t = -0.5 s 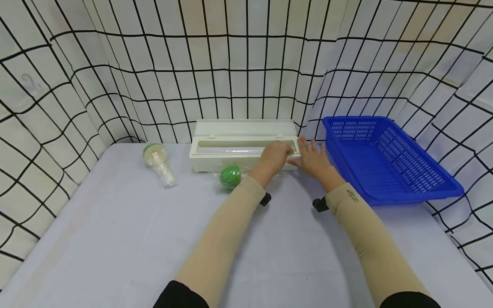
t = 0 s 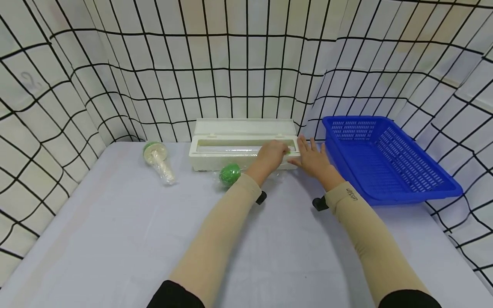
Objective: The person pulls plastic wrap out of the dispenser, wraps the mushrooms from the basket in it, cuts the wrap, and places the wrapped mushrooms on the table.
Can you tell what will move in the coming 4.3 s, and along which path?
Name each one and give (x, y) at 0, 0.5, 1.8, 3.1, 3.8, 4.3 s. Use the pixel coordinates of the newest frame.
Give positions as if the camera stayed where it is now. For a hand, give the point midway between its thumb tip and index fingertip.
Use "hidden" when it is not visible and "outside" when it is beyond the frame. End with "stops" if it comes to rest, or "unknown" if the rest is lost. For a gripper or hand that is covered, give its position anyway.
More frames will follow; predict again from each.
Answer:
small green slide cutter: hidden hidden hidden (249, 153) (220, 152) (198, 153)
left hand: (279, 151) (276, 151) (269, 152) (241, 151) (213, 152) (191, 151)

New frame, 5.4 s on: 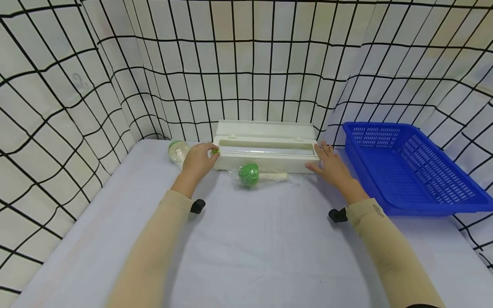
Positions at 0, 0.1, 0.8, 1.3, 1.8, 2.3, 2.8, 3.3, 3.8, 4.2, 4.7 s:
left hand: (210, 152) (210, 151) (224, 156) (219, 161) (217, 169) (221, 179) (228, 178) (233, 182) (235, 178) (228, 171) (228, 172)
right hand: (301, 154) (300, 156) (295, 170) (295, 181) (293, 190) (289, 195) (281, 183) (275, 180) (276, 181) (274, 176) (272, 175)

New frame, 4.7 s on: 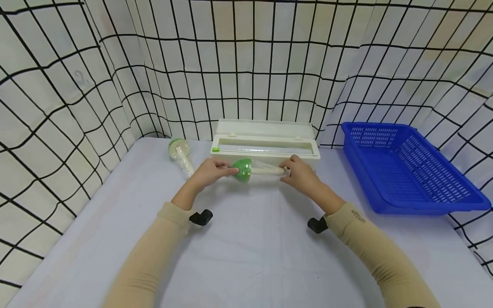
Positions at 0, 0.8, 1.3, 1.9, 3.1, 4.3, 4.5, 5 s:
green-capped toy mushroom: (253, 170) (254, 171) (253, 172) (251, 178) stops
sheet of clear plastic wrap: (259, 169) (259, 170) (258, 171) (256, 179) stops
right hand: (271, 173) (272, 171) (271, 175) (268, 185) (264, 189) (265, 182) stops

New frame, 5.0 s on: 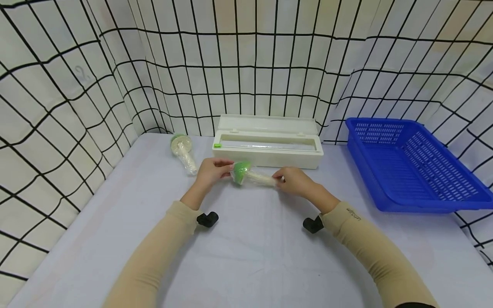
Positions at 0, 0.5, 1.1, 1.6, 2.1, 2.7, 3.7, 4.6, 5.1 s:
left hand: (224, 165) (224, 166) (222, 167) (224, 167) (226, 167) (226, 169) (224, 171) (224, 180) (224, 179)
right hand: (266, 180) (265, 184) (263, 186) (264, 186) (263, 186) (266, 186) (269, 182) (273, 186) (272, 188)

